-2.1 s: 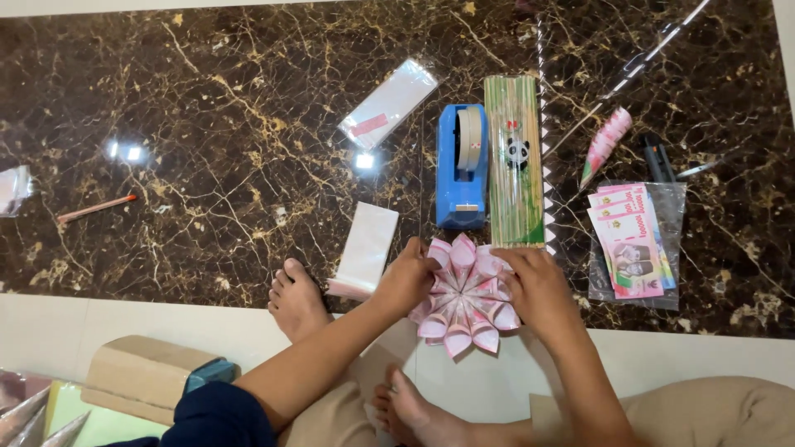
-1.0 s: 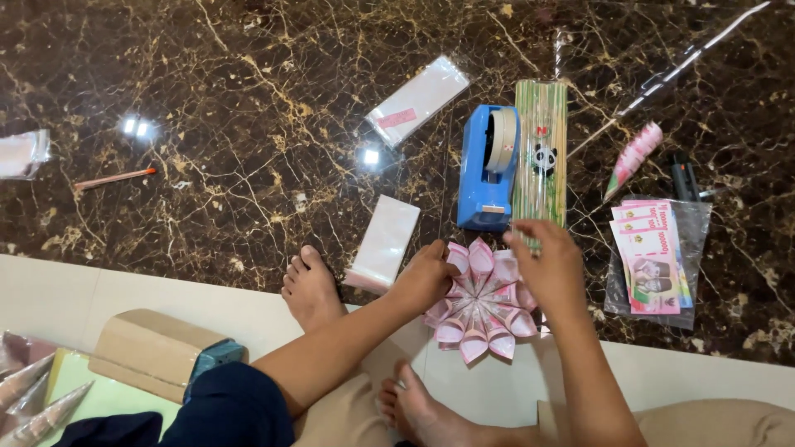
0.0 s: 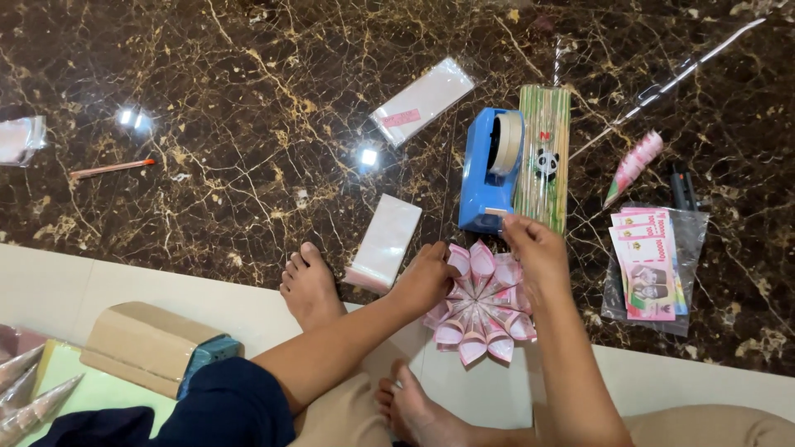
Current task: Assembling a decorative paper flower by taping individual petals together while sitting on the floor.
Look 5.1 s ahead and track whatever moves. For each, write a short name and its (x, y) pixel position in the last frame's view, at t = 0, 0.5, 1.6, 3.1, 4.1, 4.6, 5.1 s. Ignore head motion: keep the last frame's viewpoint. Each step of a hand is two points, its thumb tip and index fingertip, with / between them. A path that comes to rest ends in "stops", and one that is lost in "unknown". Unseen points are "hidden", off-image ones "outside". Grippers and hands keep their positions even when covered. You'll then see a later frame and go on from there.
left hand: (448, 283)/(456, 281) (450, 282)/(457, 281) (452, 283)/(457, 281) (458, 279)/(479, 272) stops
right hand: (510, 219)/(507, 219) (494, 225)/(501, 225) (500, 300)/(503, 271) (510, 303)/(507, 268) (502, 300)/(508, 287) (495, 296)/(507, 284) (498, 292)/(516, 280)

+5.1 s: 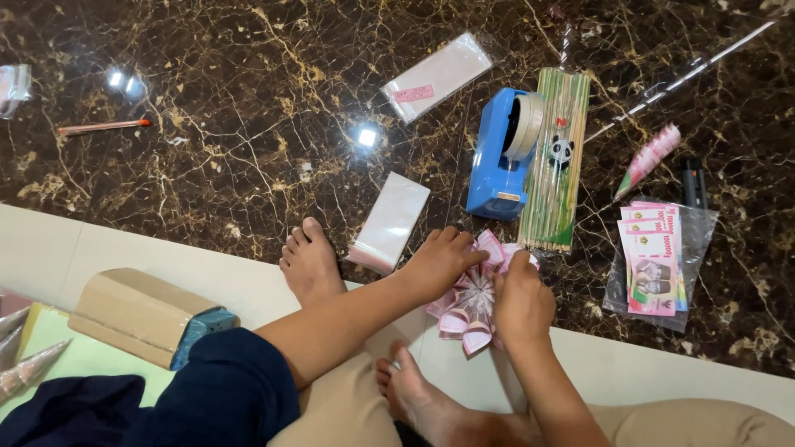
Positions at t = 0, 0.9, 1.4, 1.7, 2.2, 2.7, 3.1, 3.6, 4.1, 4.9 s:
left hand: (462, 263)/(479, 258) (464, 264)/(479, 259) (464, 269)/(482, 256) (464, 269)/(483, 256) (463, 269)/(483, 255) (467, 262)/(480, 258) (467, 260)/(480, 257) (469, 260)/(482, 251) (462, 264)/(464, 263) (463, 270)/(462, 267)
right hand: (497, 279)/(516, 267) (527, 292)/(536, 282) (539, 299)/(530, 285) (540, 308)/(540, 289) (522, 287)/(543, 271) (500, 288)/(520, 251) (505, 281)/(513, 246) (507, 287)/(508, 237) (527, 196)/(539, 189) (522, 204)/(521, 211)

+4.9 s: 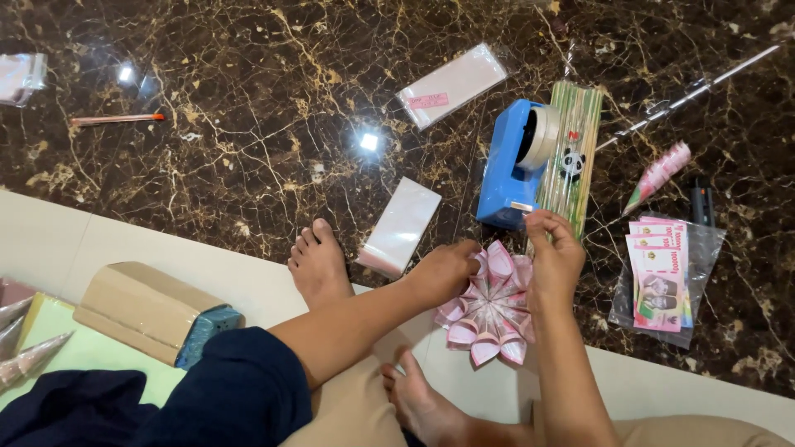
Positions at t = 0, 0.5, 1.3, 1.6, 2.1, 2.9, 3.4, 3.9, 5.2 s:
right hand: (530, 216)/(528, 222) (516, 220)/(517, 228) (509, 294)/(508, 288) (492, 304)/(507, 290) (487, 301)/(496, 301) (486, 301)/(486, 293) (486, 302)/(495, 300) (487, 296)/(495, 302) (488, 316)/(483, 313)

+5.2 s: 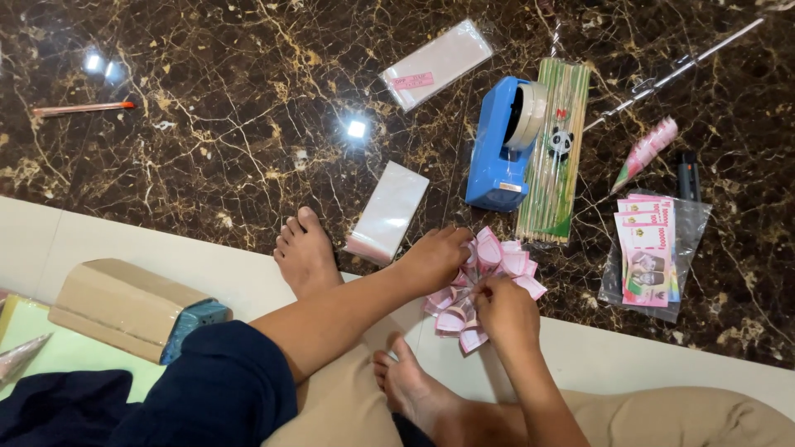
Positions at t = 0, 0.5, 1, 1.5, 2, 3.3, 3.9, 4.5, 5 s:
pink paper flower: (479, 289) (480, 291) (484, 288) (495, 294) stops
left hand: (455, 264)/(458, 261) (449, 270)/(459, 267) (450, 268)/(473, 255) (460, 268)/(485, 257) (372, 199)/(364, 190) outside outside outside (165, 221)/(137, 152)
right hand: (480, 299)/(476, 297) (534, 312)/(530, 298) (391, 334)/(362, 358) unknown

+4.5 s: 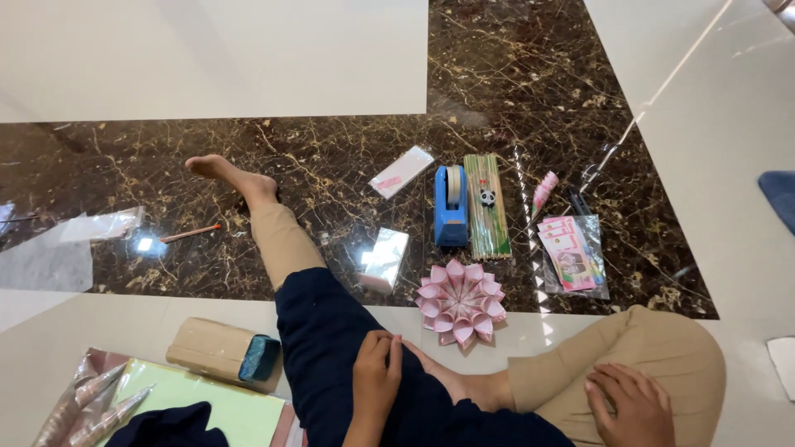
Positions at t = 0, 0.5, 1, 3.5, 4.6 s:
stack of clear plastic sleeves: (385, 260) (385, 260) (385, 260) (383, 247) (396, 214)
nested stack of pink paper petals: (543, 194) (543, 194) (543, 194) (543, 194) (527, 186)
left hand: (196, 169)/(194, 169) (253, 238)/(237, 225) (345, 359)/(331, 344) (215, 143)/(209, 158) (311, 161)/(282, 150)
right hand: (591, 389)/(593, 379) (587, 381)/(591, 371) (587, 376)/(589, 367) (443, 281)/(443, 274) (524, 239)/(524, 223)

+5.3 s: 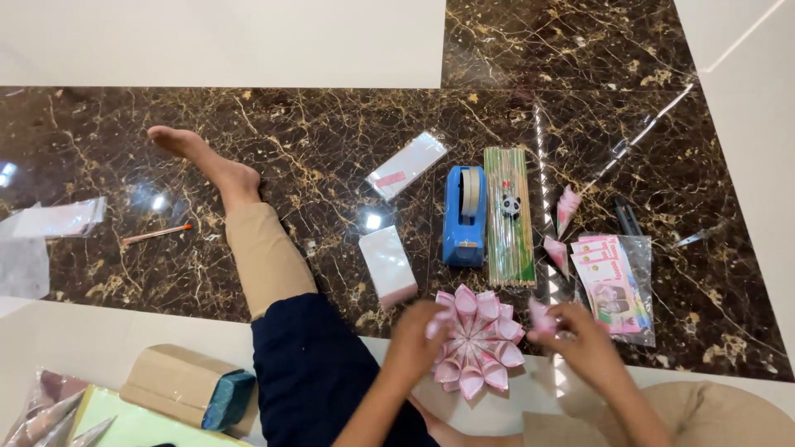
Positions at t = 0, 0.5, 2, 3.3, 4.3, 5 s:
pink paper cone petal: (542, 318) (486, 343) (484, 335) (463, 315) stops
left hand: (448, 328)/(448, 310) (490, 379)/(479, 328) (475, 357)/(472, 334) (462, 335)/(456, 332) stops
right hand: (533, 334)/(542, 319) (480, 369)/(500, 371) (486, 354)/(491, 336) (487, 337)/(475, 316) (479, 335)/(474, 304) (480, 334)/(473, 304)

